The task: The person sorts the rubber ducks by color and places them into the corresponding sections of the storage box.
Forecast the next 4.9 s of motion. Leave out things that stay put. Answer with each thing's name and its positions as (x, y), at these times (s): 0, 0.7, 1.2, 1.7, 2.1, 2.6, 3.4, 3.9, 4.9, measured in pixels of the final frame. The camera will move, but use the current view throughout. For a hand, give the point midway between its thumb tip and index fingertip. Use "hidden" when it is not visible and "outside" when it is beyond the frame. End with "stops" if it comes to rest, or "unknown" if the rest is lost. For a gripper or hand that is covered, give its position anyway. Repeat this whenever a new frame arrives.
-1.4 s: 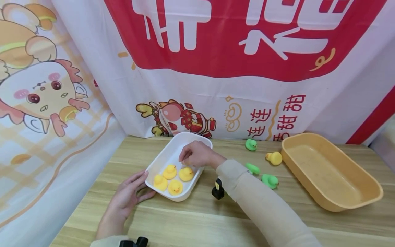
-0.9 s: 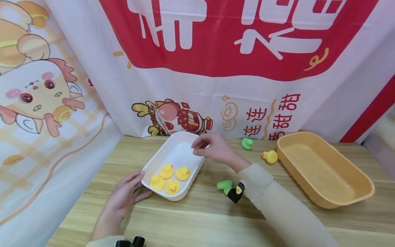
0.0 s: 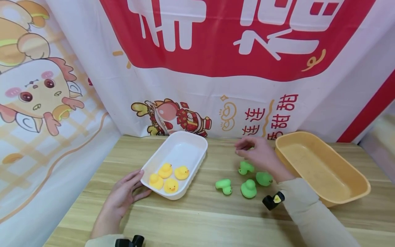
yellow rubber duck: (267, 155) (267, 155) (260, 152) (257, 156) (254, 157) (256, 157) (245, 145) (235, 143) (205, 143)
right hand: (232, 148) (250, 151) (252, 152) (248, 153) (245, 152) (245, 155) (236, 141) (228, 139) (201, 139)

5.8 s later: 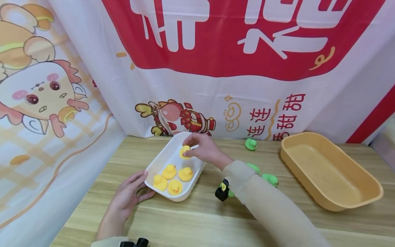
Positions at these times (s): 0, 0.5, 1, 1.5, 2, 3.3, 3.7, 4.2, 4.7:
yellow rubber duck: (186, 152) (182, 156) (183, 160) (181, 162) stops
right hand: (180, 149) (177, 153) (178, 158) (177, 159) (177, 160) (176, 158) (174, 153) (188, 141) (234, 141)

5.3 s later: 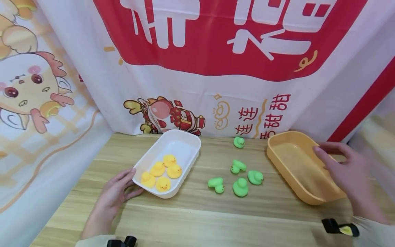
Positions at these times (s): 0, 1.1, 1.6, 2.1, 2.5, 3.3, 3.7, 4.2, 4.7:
green rubber duck: (256, 178) (256, 178) (256, 178) (256, 178) (256, 178) (257, 177) (257, 177) (260, 179) (264, 173)
left hand: (135, 168) (131, 166) (149, 150) (226, 159) (259, 173) (260, 177) (257, 178) (258, 179) (264, 171)
right hand: (313, 147) (345, 169) (345, 169) stops

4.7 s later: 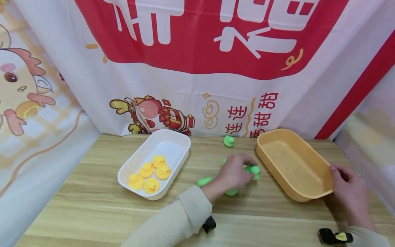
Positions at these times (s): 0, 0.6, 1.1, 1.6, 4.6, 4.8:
green rubber duck: (253, 172) (272, 166) (289, 167) (305, 176) hidden hidden
left hand: (253, 170) (272, 163) (289, 165) (305, 174) unknown

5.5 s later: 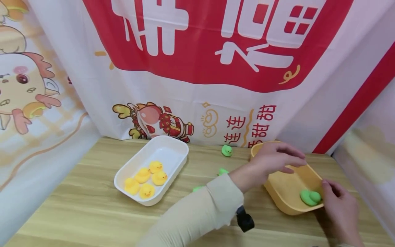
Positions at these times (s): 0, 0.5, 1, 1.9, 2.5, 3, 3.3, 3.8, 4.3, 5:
green rubber duck: (226, 194) (226, 194) (226, 194) (225, 195) (226, 196) (233, 180) (235, 173) (237, 174) (244, 174) (263, 175)
left hand: (301, 160) (254, 166) (226, 172) (226, 191) (226, 192) (232, 177) (232, 169) (235, 169) (240, 169) (261, 171)

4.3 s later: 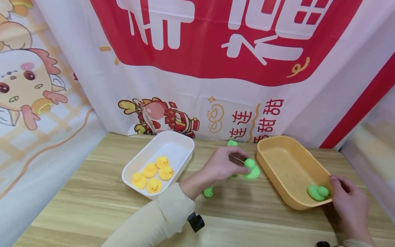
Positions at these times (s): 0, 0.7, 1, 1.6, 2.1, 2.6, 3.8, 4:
green rubber duck: (251, 169) (270, 171) (281, 174) (293, 180) (300, 183) (300, 192) (304, 195) (304, 195)
left hand: (248, 165) (268, 167) (279, 170) (291, 176) (297, 180) (297, 188) (296, 194) (298, 193)

